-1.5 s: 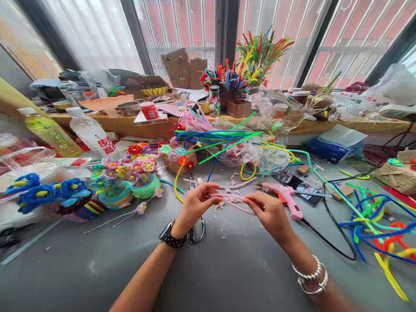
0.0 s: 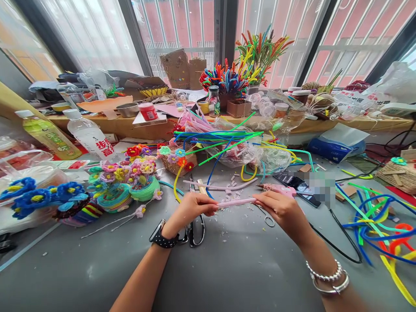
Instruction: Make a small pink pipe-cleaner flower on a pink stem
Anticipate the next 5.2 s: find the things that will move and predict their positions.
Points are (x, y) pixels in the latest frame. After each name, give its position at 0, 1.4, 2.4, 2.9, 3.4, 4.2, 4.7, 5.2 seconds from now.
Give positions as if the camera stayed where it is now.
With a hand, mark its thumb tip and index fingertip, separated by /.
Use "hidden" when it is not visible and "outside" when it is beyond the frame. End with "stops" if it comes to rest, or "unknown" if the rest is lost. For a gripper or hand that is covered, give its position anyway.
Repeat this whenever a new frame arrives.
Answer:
pink pipe cleaner: (235, 203) (234, 196) (244, 199) (241, 225) (216, 199) (187, 169) (210, 190) (192, 189)
pink pipe cleaner: (222, 188) (222, 188) (222, 188) (222, 188) (223, 188) (234, 180) (242, 191) (238, 213)
left hand: (220, 208)/(220, 208) (217, 195)/(217, 195) (223, 203)/(221, 208) (247, 232)/(252, 246) (197, 185)/(198, 185) (186, 177)/(185, 176) (214, 195)/(207, 203) (204, 200)/(202, 204)
right hand: (257, 201)/(251, 198) (257, 198)/(249, 192) (280, 183)/(276, 190) (257, 204)/(255, 214) (236, 210)/(235, 220) (239, 205)/(234, 195) (268, 188)/(264, 184) (261, 193)/(254, 192)

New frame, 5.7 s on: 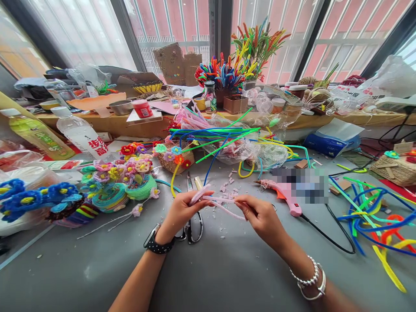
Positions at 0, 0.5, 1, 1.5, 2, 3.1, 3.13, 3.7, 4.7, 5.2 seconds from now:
pink pipe cleaner: (200, 193) (208, 171) (204, 173) (203, 173) (202, 173) (234, 191) (234, 190) (189, 187) (194, 178) (182, 171)
pink pipe cleaner: (226, 206) (237, 187) (228, 190) (232, 187) (233, 187) (241, 192) (240, 192) (191, 189) (196, 179) (188, 171)
left hand: (211, 202)/(213, 193) (219, 182)/(219, 184) (214, 183)/(215, 186) (214, 183)/(212, 187) (213, 184)/(211, 188) (231, 196)/(238, 207) (231, 196)/(235, 205) (192, 205)/(185, 204) (195, 191)/(189, 189) (194, 188)/(186, 189)
right hand: (238, 205)/(231, 206) (245, 196)/(253, 170) (243, 197)/(239, 193) (250, 192)/(247, 191) (252, 192)/(250, 191) (246, 191)/(244, 187) (246, 191)/(244, 187) (239, 204)/(235, 205) (239, 205)/(233, 203) (232, 211)/(227, 212)

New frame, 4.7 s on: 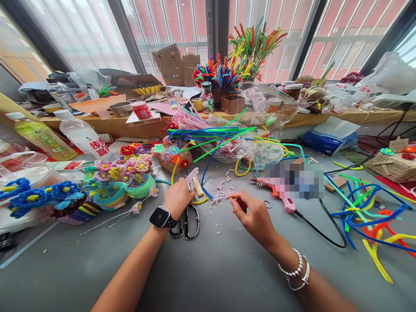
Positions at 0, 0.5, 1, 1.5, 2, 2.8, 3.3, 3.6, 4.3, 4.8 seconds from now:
pink pipe cleaner: (191, 177) (179, 170) (184, 159) (202, 158) (192, 154) (187, 155) (193, 156) (213, 186) (207, 187) (226, 181)
pink pipe cleaner: (193, 178) (184, 170) (190, 159) (207, 158) (197, 154) (192, 155) (199, 156) (216, 187) (210, 189) (229, 182)
large black-handled scissors: (187, 212) (185, 208) (207, 196) (219, 196) (215, 187) (220, 182) (232, 180) (260, 162) (265, 166) (266, 165)
small cream-colored stick: (198, 187) (198, 187) hidden hidden hidden hidden hidden (197, 182) (184, 185) (184, 185)
left hand: (192, 190)/(187, 187) (190, 187)/(182, 188) (212, 177)/(199, 178) (228, 176)/(213, 175) (222, 170)/(205, 172) (220, 169)/(202, 174) (224, 173)/(211, 172) (212, 204)/(209, 193) (200, 209)/(201, 199) (217, 196)/(219, 195)
right hand: (232, 202)/(227, 200) (226, 207)/(221, 208) (216, 226)/(208, 219) (217, 222)/(207, 218) (227, 203)/(214, 210) (226, 210)/(227, 198) (228, 210)/(227, 199) (250, 189)/(248, 187) (258, 182)/(254, 181) (260, 182)/(256, 180)

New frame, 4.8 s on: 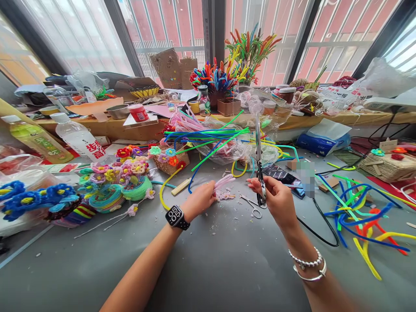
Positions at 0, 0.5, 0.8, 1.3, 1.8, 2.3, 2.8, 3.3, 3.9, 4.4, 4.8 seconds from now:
pink pipe cleaner: (222, 182) (214, 182) (221, 213) (216, 186) (223, 184) (221, 188) (186, 161) (176, 161) (204, 171) (202, 170) (205, 172)
pink pipe cleaner: (225, 184) (217, 184) (223, 216) (219, 188) (227, 185) (224, 190) (193, 160) (185, 160) (208, 169) (206, 168) (210, 168)
large black-handled scissors: (259, 166) (262, 165) (264, 165) (262, 165) (265, 164) (263, 164) (231, 179) (211, 192) (221, 183) stops
left hand: (214, 197)/(215, 196) (210, 198)/(209, 200) (212, 227)/(216, 234) (216, 200)/(221, 200) (227, 202)/(232, 196) (224, 202)/(226, 203) (192, 165)/(193, 168) (183, 165)/(183, 168) (204, 177)/(201, 182) (198, 177)/(198, 181) (200, 181)/(200, 183)
right hand: (254, 183)/(251, 181) (256, 180)/(253, 181) (256, 180)/(255, 180) (255, 180)/(253, 182) (258, 179)/(255, 180) (256, 180)/(253, 179) (249, 197)/(233, 209) (238, 215)/(218, 227) (247, 203)/(226, 214) (255, 202)/(224, 214) (272, 209)/(216, 211)

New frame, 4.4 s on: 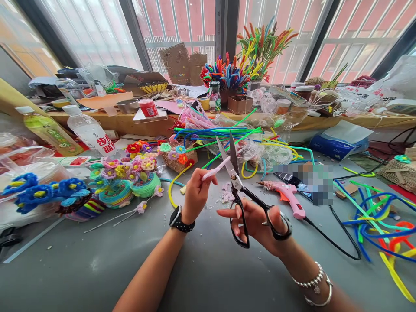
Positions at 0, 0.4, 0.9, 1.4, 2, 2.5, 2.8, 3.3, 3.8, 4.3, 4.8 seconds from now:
pink pipe cleaner: (214, 170) (219, 172) (220, 172) (222, 172) (206, 163) (197, 159) (216, 168) (228, 174) (228, 176) (219, 166) (214, 175)
pink pipe cleaner: (219, 167) (224, 168) (226, 170) (226, 171) (211, 166) (202, 161) (218, 169) (230, 175) (229, 177) (224, 167) (219, 175)
large black-handled scissors: (237, 185) (240, 184) (244, 186) (242, 188) (243, 193) (227, 199) (233, 191) (243, 187) (242, 191) (259, 179) (244, 190)
left hand: (211, 177)/(210, 180) (213, 181)/(214, 183) (217, 180)/(216, 185) (218, 180)/(217, 186) (208, 168)/(213, 173) (200, 166)/(203, 176) (213, 176)/(214, 186) (222, 184)/(221, 195) (223, 185)/(223, 196) (212, 175)/(212, 186) (237, 192)/(232, 190)
right hand: (278, 207)/(240, 218) (300, 218)/(233, 214) (273, 217)/(249, 223) (265, 221)/(251, 226) (267, 233)/(240, 218) (254, 232)/(228, 227) (259, 226)/(233, 217) (281, 237)/(248, 225) (269, 239)/(248, 228) (259, 207)/(258, 210) (236, 218)/(240, 215)

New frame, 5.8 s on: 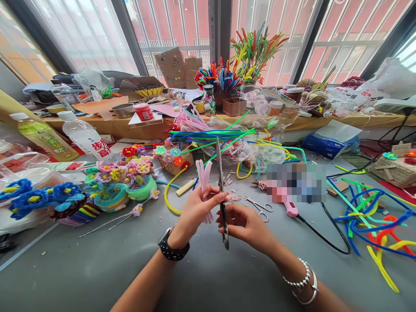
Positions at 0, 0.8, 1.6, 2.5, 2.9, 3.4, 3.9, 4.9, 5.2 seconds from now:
pink pipe cleaner: (202, 179) (179, 197) (214, 185) (239, 196) (246, 192) (246, 189) (245, 200) (233, 197) (233, 197)
pink pipe cleaner: (207, 179) (182, 199) (218, 187) (215, 180) (208, 179) (197, 187) stops
large black-handled scissors: (222, 192) (168, 215) (167, 204) stops
left hand: (227, 194)/(216, 196) (171, 214)/(167, 215) (215, 196)/(209, 202) (222, 184)/(223, 196) (206, 182)/(207, 186) (224, 190)/(228, 190) (231, 197)/(236, 197) (227, 193)/(223, 195) (227, 193)/(223, 195)
right hand: (220, 232)/(218, 218) (231, 210)/(229, 208) (230, 208)/(224, 207) (251, 187)/(249, 191) (260, 183)/(256, 186) (257, 184)/(253, 185) (252, 186)/(248, 187) (236, 205)/(234, 190) (240, 200)/(237, 194)

